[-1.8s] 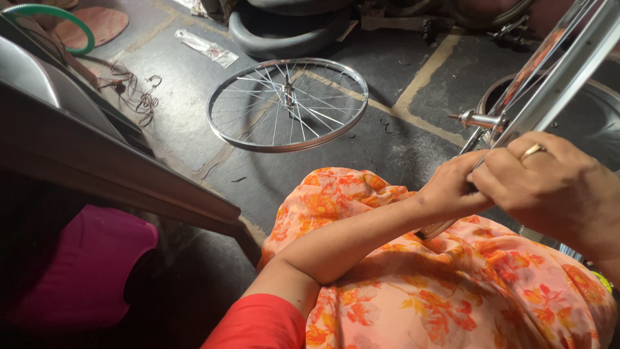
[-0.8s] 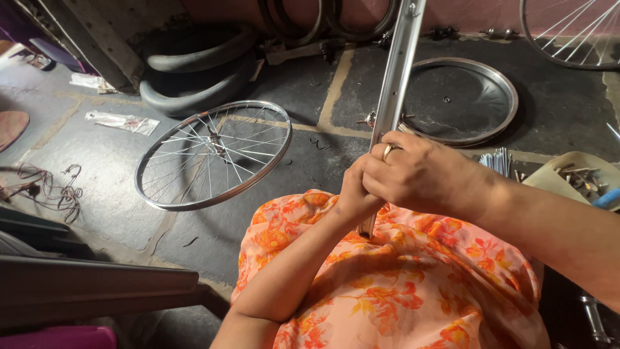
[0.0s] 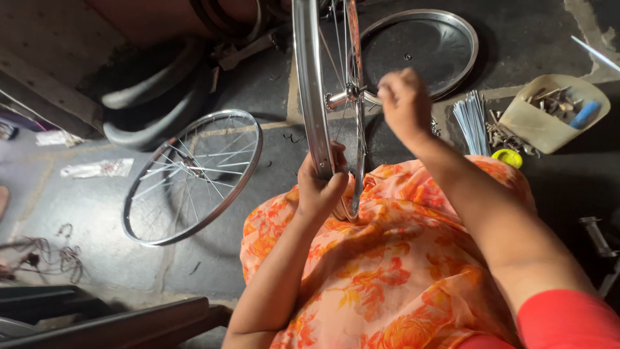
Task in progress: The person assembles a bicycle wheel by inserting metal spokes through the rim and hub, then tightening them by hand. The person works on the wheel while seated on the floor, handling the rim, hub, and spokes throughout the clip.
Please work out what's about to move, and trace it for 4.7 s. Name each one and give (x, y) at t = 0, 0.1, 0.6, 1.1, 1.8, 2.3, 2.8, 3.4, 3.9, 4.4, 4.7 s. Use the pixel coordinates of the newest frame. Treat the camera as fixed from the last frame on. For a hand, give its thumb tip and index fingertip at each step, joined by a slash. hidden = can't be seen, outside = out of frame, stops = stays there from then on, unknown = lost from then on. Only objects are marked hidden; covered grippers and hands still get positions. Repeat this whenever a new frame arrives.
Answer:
partly laced silver bicycle wheel: (329, 101) (328, 98) (322, 90) (321, 78) (321, 83) (347, 87) (345, 87) (342, 95) (333, 87) (333, 84) (340, 82)
left hand: (340, 173)/(340, 154) (341, 172)/(339, 152) (330, 144)/(332, 129) (357, 167)/(351, 150) (351, 126)/(332, 108) (366, 142)/(349, 124) (365, 141)/(346, 126) (365, 154)/(362, 127) (350, 158)/(348, 127) (352, 158)/(348, 129) (360, 150)/(356, 127)
right hand: (379, 87)/(383, 89) (365, 103)/(372, 109) (373, 109)/(371, 106) (379, 135)/(375, 135) (373, 123)/(365, 119) (357, 110)/(349, 106) (350, 126)/(349, 106) (422, 93)/(418, 80) (435, 142)/(434, 143) (435, 145)/(430, 142) (400, 107)/(405, 105)

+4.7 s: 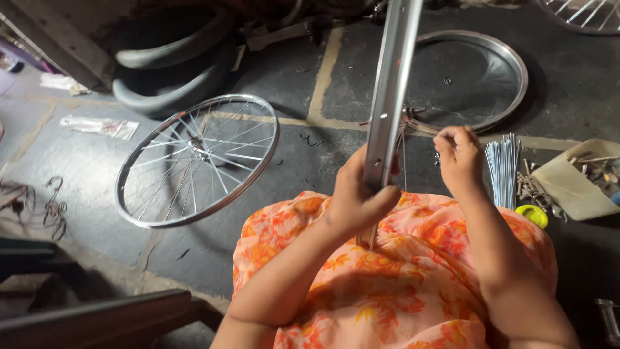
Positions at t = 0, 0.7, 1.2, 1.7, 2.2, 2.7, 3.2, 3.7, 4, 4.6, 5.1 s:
partly laced silver bicycle wheel: (387, 109) (386, 105) (398, 98) (396, 106) (395, 113) (392, 114) (390, 117) (367, 128) (373, 124) (386, 102) (394, 105)
left hand: (392, 188)/(393, 161) (391, 182)/(392, 158) (393, 184)/(395, 177) (399, 189)/(397, 178) (398, 190)/(390, 174) (397, 189)/(390, 172) (395, 192)/(387, 173) (370, 188)/(371, 168) (377, 181)/(377, 161) (380, 200)/(378, 189) (400, 146)/(388, 117)
right hand: (436, 139)/(441, 138) (376, 180)/(367, 177) (372, 193)/(385, 186) (380, 198)/(388, 195) (384, 190)/(397, 193) (371, 190)/(384, 191) (368, 196)/(382, 198) (390, 130)/(405, 135) (403, 126)/(408, 128) (407, 174)/(403, 167) (407, 160)/(409, 151)

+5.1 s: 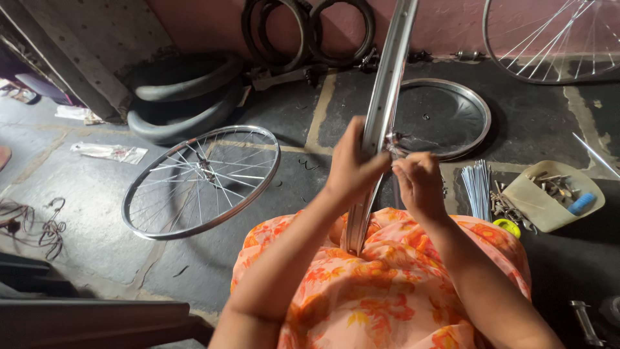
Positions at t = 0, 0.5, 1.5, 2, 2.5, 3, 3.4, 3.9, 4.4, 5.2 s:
partly laced silver bicycle wheel: (381, 118) (383, 129) (382, 130) (376, 136) (365, 135) (367, 125) (376, 124) (373, 122) (375, 115) (373, 116)
left hand: (386, 151)/(376, 128) (386, 175)/(370, 170) (385, 177)/(373, 161) (377, 182)/(377, 153) (368, 181)/(368, 158) (369, 188)/(369, 160) (380, 179)/(379, 162) (379, 177)/(377, 153) (383, 177)/(375, 161) (380, 182)/(374, 172)
right hand: (393, 170)/(395, 163) (386, 158)/(383, 145) (389, 161)/(388, 151) (380, 163)/(381, 157) (444, 207)/(440, 202) (440, 207)/(441, 209) (428, 178)/(431, 175) (378, 159)/(367, 157) (367, 170)/(374, 169) (365, 175)/(370, 174)

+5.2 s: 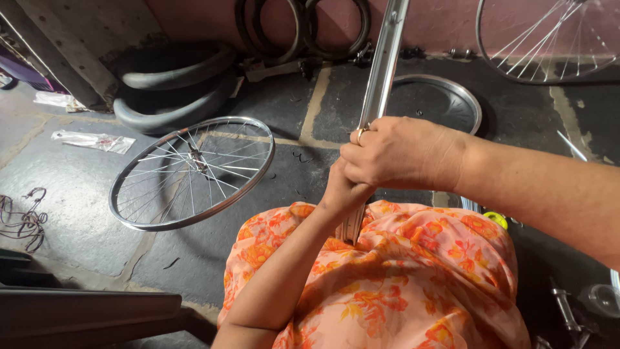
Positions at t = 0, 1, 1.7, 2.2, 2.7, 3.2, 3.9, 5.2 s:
partly laced silver bicycle wheel: (374, 107) (373, 111) (365, 128) (359, 123) (365, 125) (357, 124) (364, 107) (382, 122)
left hand: (377, 173)/(372, 164) (375, 173)/(367, 173) (361, 176)/(363, 161) (352, 173)/(353, 155) (358, 178)/(361, 159) (346, 167)/(349, 151) (366, 166)/(359, 141) (378, 181)/(368, 167)
right hand: (365, 164)/(370, 163) (360, 162)/(367, 160) (394, 135)/(396, 135) (395, 163)/(397, 159) (365, 163)/(369, 153) (381, 166)/(378, 152) (365, 199)/(364, 186) (385, 163)/(378, 154)

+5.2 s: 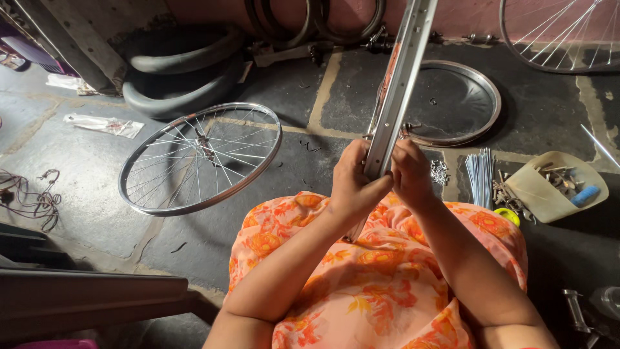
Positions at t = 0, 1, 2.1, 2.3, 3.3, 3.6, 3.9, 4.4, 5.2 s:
partly laced silver bicycle wheel: (392, 111) (381, 118) (366, 103) (360, 102) (360, 106) (365, 103) (377, 107) (377, 100) (394, 105)
left hand: (386, 174)/(376, 159) (378, 179)/(368, 158) (367, 160)/(362, 153) (364, 161)/(361, 153) (364, 172)/(363, 157) (372, 169)/(369, 154) (385, 162)/(380, 156) (388, 161)/(385, 149) (395, 178)/(387, 162)
right hand: (394, 155)/(387, 145) (377, 162)/(383, 151) (433, 182)/(431, 181) (431, 178)/(430, 178) (425, 176)/(431, 179) (424, 173)/(419, 171) (416, 137)/(422, 133) (375, 156)/(365, 149) (380, 176)/(385, 172)

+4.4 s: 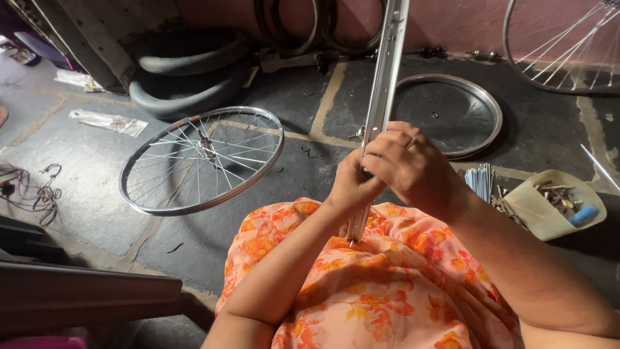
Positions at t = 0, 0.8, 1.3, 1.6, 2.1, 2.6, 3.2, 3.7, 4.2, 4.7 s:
partly laced silver bicycle wheel: (379, 111) (395, 117) (390, 128) (385, 132) (381, 129) (377, 126) stops
left hand: (387, 172)/(385, 160) (394, 189)/(386, 173) (396, 186)/(390, 171) (392, 186)/(390, 170) (397, 169)/(392, 157) (392, 170)/(387, 155) (393, 169)/(384, 160) (395, 170)/(388, 156) (394, 173)/(385, 162) (388, 175)/(380, 163)
right hand: (374, 167)/(365, 159) (379, 187)/(384, 183) (387, 187)/(380, 184) (401, 178)/(391, 169) (393, 177)/(374, 166) (388, 161)/(377, 159) (385, 163)/(372, 158) (382, 171)/(381, 169) (376, 172)/(380, 171) (367, 173)/(383, 172)

